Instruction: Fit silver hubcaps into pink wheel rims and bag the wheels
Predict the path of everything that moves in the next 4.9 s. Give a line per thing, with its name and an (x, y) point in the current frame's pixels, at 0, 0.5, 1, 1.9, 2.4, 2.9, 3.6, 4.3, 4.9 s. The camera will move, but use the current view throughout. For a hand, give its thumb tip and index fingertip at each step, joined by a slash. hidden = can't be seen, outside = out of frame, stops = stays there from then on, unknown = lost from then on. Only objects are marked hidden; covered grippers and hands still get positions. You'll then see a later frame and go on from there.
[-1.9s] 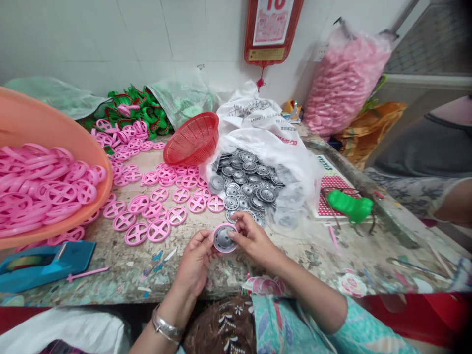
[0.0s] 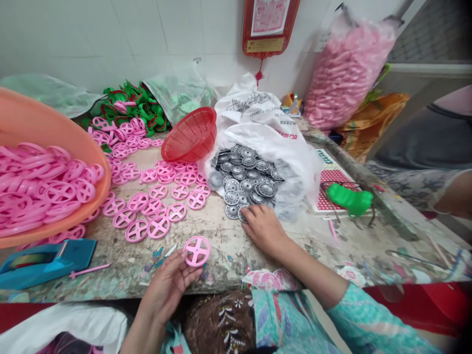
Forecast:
pink wheel rim: (196, 251) (216, 242) (215, 252) (202, 264) hidden hidden hidden hidden hidden
silver hubcap: (244, 213) (221, 238) (216, 254) (202, 264) hidden hidden hidden hidden hidden
pink wheel rim: (176, 211) (176, 211) (176, 211) (176, 211) (176, 211) (176, 211) (201, 245) (202, 251) (193, 253)
silver hubcap: (232, 210) (232, 210) (232, 210) (232, 210) (232, 210) (226, 212) (220, 216) (200, 250) (192, 255)
silver hubcap: (256, 217) (256, 217) (256, 217) (256, 217) hidden hidden (229, 224) stops
left hand: (189, 254)/(189, 250) (212, 244)/(212, 238) (212, 248)/(213, 246) (203, 250)/(203, 250) unknown
right hand: (244, 223)/(241, 212) (223, 233)/(219, 225) (214, 249)/(211, 241) (220, 270)/(204, 263) (232, 208)/(230, 197) (231, 218)/(225, 210) (224, 215)/(220, 214) (202, 244)/(197, 236) (199, 252)/(200, 240)

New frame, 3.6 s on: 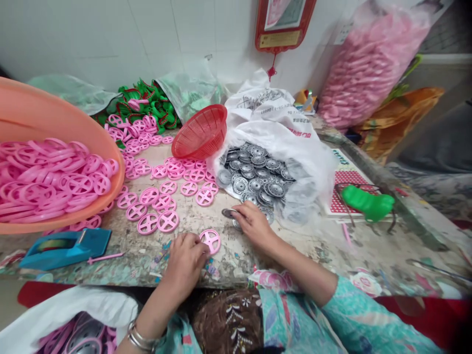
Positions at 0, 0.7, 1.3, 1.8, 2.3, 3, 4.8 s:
pink wheel rim: (209, 241) (210, 246) (202, 248) hidden hidden hidden hidden
silver hubcap: (229, 213) (209, 246) (201, 249) hidden hidden hidden hidden
pink wheel rim: (168, 221) (168, 221) (168, 221) (168, 221) (168, 221) (191, 231) hidden
left hand: (205, 251)/(207, 250) (210, 255)/(204, 235) (198, 244)/(203, 236) unknown
right hand: (232, 212)/(229, 212) (210, 240)/(205, 232) (208, 248)/(208, 236) (233, 231)/(230, 222) (238, 228)/(240, 213) (235, 223)/(235, 218) (263, 218)/(263, 207)

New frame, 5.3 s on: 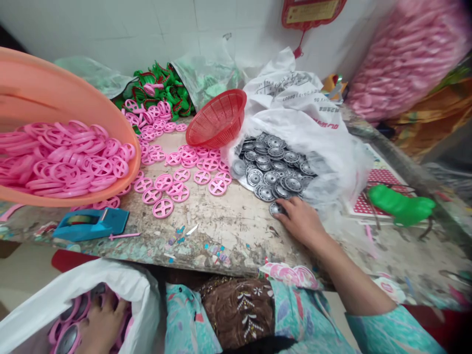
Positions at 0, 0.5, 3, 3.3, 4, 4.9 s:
pink wheel rim: (218, 187) (218, 187) (218, 187) (218, 187) (228, 224) (226, 233)
silver hubcap: (277, 209) (277, 210) (278, 208) (278, 208) (277, 213) (226, 234)
right hand: (276, 211)/(277, 201) (276, 212)/(277, 201) (278, 212)/(277, 198) (276, 211)/(278, 199) (276, 211)/(272, 202) (230, 231)/(227, 225)

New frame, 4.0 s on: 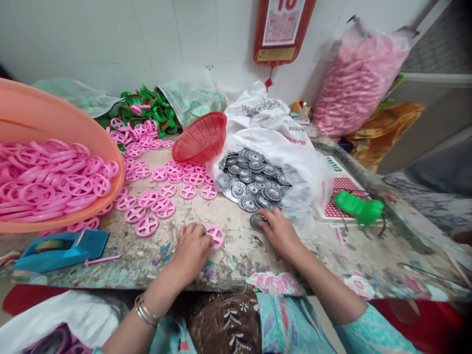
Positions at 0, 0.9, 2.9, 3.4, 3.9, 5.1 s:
pink wheel rim: (214, 237) (212, 247) hidden hidden hidden hidden
silver hubcap: (258, 222) (212, 247) hidden hidden hidden hidden
pink wheel rim: (147, 226) (147, 226) (147, 226) (161, 231) (190, 236) (219, 252)
silver hubcap: hidden hidden hidden (248, 228) (244, 227) (219, 254)
left hand: (209, 242)/(210, 242) (217, 256)/(207, 240) unknown
right hand: (259, 220)/(255, 212) (217, 244)/(213, 238) (228, 240)/(226, 218) (260, 224)/(256, 214) (252, 225)/(247, 221) (220, 247)/(218, 242)

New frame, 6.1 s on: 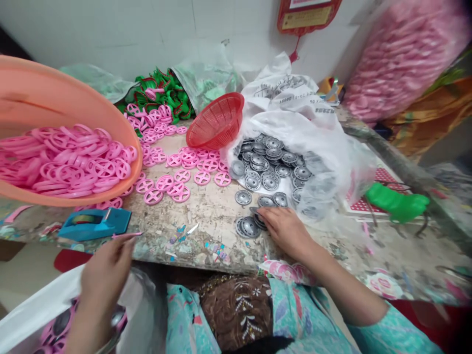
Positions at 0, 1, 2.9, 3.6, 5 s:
pink wheel rim: (181, 194) (218, 221) hidden hidden hidden
pink wheel rim: (176, 189) (176, 189) (176, 189) (209, 215) hidden
silver hubcap: (257, 212) (229, 219) hidden hidden hidden
right hand: (263, 218)/(255, 212) (235, 217)/(234, 210) (250, 235)/(245, 217) (247, 219)/(247, 213) (251, 212)/(249, 207)

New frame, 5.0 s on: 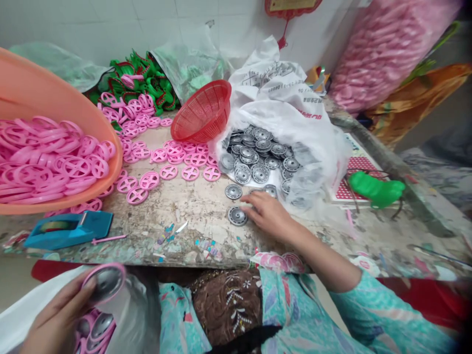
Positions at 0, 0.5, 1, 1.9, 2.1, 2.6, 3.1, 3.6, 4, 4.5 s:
pink wheel rim: (137, 196) (137, 196) (137, 196) (134, 179) (141, 185) (168, 196) (182, 205) stops
pink wheel rim: (150, 181) (150, 181) (150, 181) (153, 180) (165, 187) (193, 202) (209, 213) (211, 216) stops
right hand: (242, 207)/(239, 201) (240, 216)/(234, 208) (240, 222)/(230, 213) (237, 224)/(229, 212) stops

